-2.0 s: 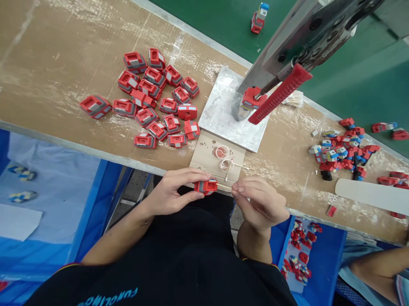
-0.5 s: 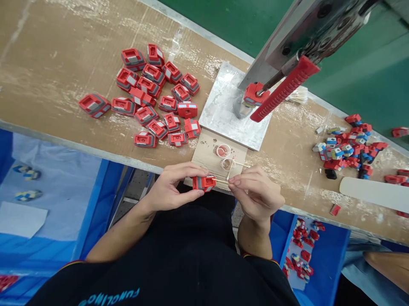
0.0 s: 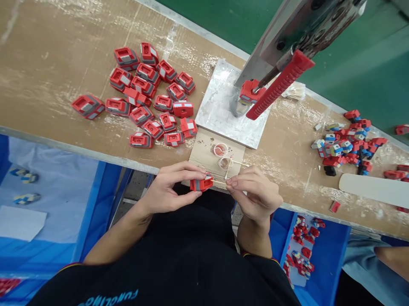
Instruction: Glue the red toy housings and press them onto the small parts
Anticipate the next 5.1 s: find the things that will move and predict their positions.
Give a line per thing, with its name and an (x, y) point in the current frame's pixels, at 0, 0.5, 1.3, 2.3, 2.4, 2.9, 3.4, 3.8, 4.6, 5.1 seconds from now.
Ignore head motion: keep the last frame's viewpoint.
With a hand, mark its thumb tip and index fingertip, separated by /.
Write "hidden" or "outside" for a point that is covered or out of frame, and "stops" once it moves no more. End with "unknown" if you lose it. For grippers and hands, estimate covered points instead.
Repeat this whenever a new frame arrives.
red toy housing: (201, 184) (201, 181) (201, 183) (201, 185) (200, 184) (202, 183) (200, 174) (190, 168) (211, 176) (203, 176)
thin wooden glue stick: (219, 181) (216, 189) (219, 188) (217, 185) (218, 182) (214, 191) (230, 162) hidden hidden hidden
small grey, blue and yellow part: hidden hidden hidden hidden hidden hidden hidden hidden (252, 192) (228, 188)
left hand: (201, 188)/(209, 179) (199, 185)/(210, 180) (200, 187)/(208, 181) (201, 188)/(209, 181) (200, 188)/(209, 180) (200, 187)/(209, 181) (196, 182)/(200, 174) (186, 173)/(185, 163) (210, 188)/(214, 166) (205, 191)/(196, 179)
right hand: (227, 182)/(227, 188) (224, 191)/(223, 196) (228, 188)/(230, 193) (224, 188)/(225, 194) (225, 186)/(225, 193) (222, 194)/(221, 199) (232, 166)/(231, 168) (318, 159)/(322, 153) (245, 199)/(253, 180) (223, 192)/(229, 182)

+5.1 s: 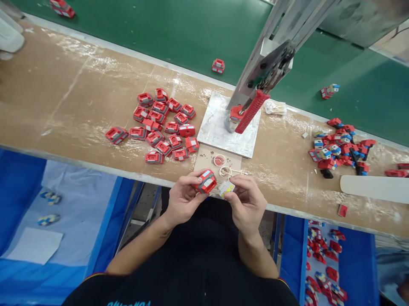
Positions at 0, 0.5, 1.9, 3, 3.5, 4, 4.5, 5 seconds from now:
red toy housing: (206, 181) (208, 181) (157, 161) (189, 123) (232, 105) (238, 113) stops
red press lever: (252, 112) (252, 112) hidden outside outside (292, 106) (252, 112) (251, 112)
small grey, blue and yellow part: (226, 188) (218, 188) (164, 173) (203, 133) (237, 120) hidden hidden hidden
red toy housing: (219, 65) (219, 65) (219, 65) (219, 65) outside (301, 142) (248, 182) (214, 208)
left hand: (208, 194)/(200, 184) (212, 198)/(208, 185) (160, 179)/(158, 156) (198, 132)/(183, 123) (237, 115)/(236, 101) (241, 123)/(244, 110) (241, 125)/(244, 113) (211, 195)/(225, 178)
right hand: (222, 191)/(226, 183) (213, 189)/(220, 186) unknown

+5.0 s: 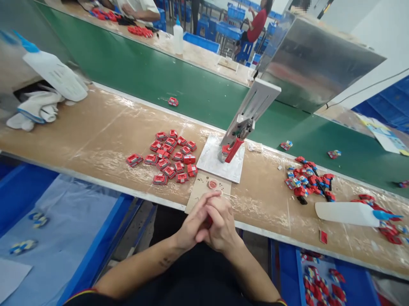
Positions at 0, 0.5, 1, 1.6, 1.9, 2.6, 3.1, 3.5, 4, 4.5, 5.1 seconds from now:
thin wooden glue stick: hidden (221, 195) (218, 193) (223, 192) (217, 202) (210, 198) (229, 195) (256, 196) (298, 197) (300, 201) (268, 201)
red toy housing: (208, 222) (192, 199) (192, 203) (190, 196) (200, 204) (199, 206) (195, 200) (223, 189) (273, 205) (275, 209) (239, 210)
red toy housing: (173, 101) (173, 101) (173, 101) (173, 101) (173, 101) (173, 101) (173, 101) (173, 101) (173, 101) (208, 105) (172, 149)
left hand: (207, 204)/(217, 194) (200, 203)/(194, 189) (202, 205)/(197, 194) (190, 193)/(191, 190) (206, 210)/(195, 202) (206, 211)/(195, 203) (201, 204)/(191, 195) (228, 204)/(220, 183) (222, 145)/(216, 148) (209, 111)/(204, 111) (225, 220)/(224, 193)
right hand: (202, 247)/(204, 214) (225, 198)/(222, 199) (220, 194)/(218, 195) (228, 192)/(229, 195) (224, 202)/(227, 204) (216, 200)/(215, 200) (238, 196)/(241, 198) (262, 193)/(248, 201) (301, 192)/(285, 196) (304, 200)/(289, 204) (271, 204)/(254, 202)

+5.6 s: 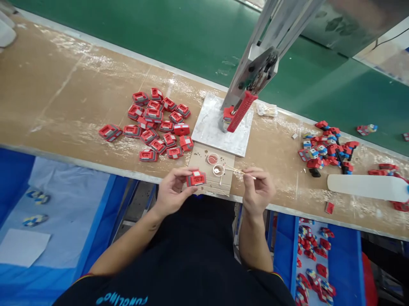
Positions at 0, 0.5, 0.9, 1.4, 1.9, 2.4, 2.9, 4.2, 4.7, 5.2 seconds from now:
thin wooden glue stick: (242, 173) (220, 169) (224, 169) (204, 177) (203, 181) (203, 181) (207, 178) hidden hidden (309, 181)
red toy housing: (196, 178) (194, 174) (197, 177) (198, 180) (196, 179) (195, 178) (192, 181) (181, 170) (181, 172) (182, 166)
left hand: (199, 188)/(193, 176) (196, 182)/(193, 171) (199, 184)/(196, 173) (202, 188)/(197, 176) (200, 187)/(197, 174) (198, 184)/(195, 177) (198, 185)/(196, 174) (179, 173)/(174, 166) (180, 176)/(176, 165) (184, 172)/(181, 163)
right hand: (243, 172)/(242, 177) (221, 170)/(217, 172) (230, 173)/(230, 172) (210, 179)/(211, 182) (210, 182)/(209, 184) (212, 184)/(211, 184) (214, 180)/(214, 183) (297, 157)/(297, 153) (320, 136)/(315, 131) (295, 186)/(282, 190)

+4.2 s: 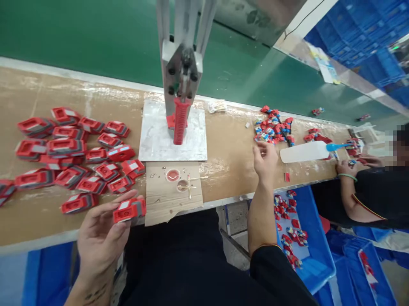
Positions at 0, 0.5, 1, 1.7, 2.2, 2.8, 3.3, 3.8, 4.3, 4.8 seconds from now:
red toy housing: (130, 210) (131, 213) (136, 201) (122, 209) (180, 208) (169, 203) (168, 204) (171, 219) (18, 248) (43, 240)
small grey, blue and yellow part: hidden hidden hidden hidden (232, 196) (185, 212) (173, 214) (175, 238) (43, 255) (73, 242)
left hand: (127, 216)/(118, 209) (132, 218)/(120, 207) (141, 205)/(132, 198) (125, 209)/(108, 210) (184, 220)/(174, 207) (173, 214)/(172, 201) (178, 222)/(170, 204) (179, 248)/(159, 221) (19, 261)/(54, 221) (61, 265)/(41, 230)
right hand: (253, 146)/(252, 142) (264, 122)/(260, 118) (256, 176)/(248, 182) (253, 116)/(254, 114) (226, 207)/(231, 187) (180, 216)/(178, 208) (175, 224)/(166, 225) (180, 249)/(170, 210) (174, 165)/(174, 146) outside

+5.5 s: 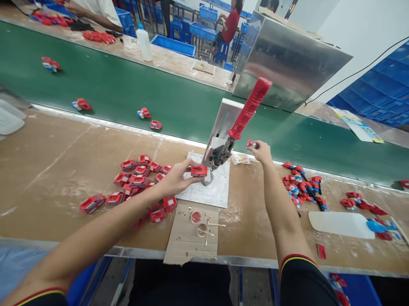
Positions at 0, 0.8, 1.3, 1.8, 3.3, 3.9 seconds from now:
red toy housing: (253, 145) (248, 158) stops
red press lever: (250, 108) (219, 199) (216, 198) (217, 199) (213, 182) (213, 182)
small grey, blue and yellow part: (257, 145) (251, 155) stops
red toy housing: (199, 171) (204, 173) (208, 174) stops
red toy housing: (156, 125) (156, 125) (156, 125) (156, 125) (146, 247) (169, 251)
right hand: (244, 148)/(250, 148) (216, 208)/(204, 207) (212, 223)/(205, 193) (213, 220)/(211, 204) (209, 242)/(207, 232) (211, 240)/(211, 245)

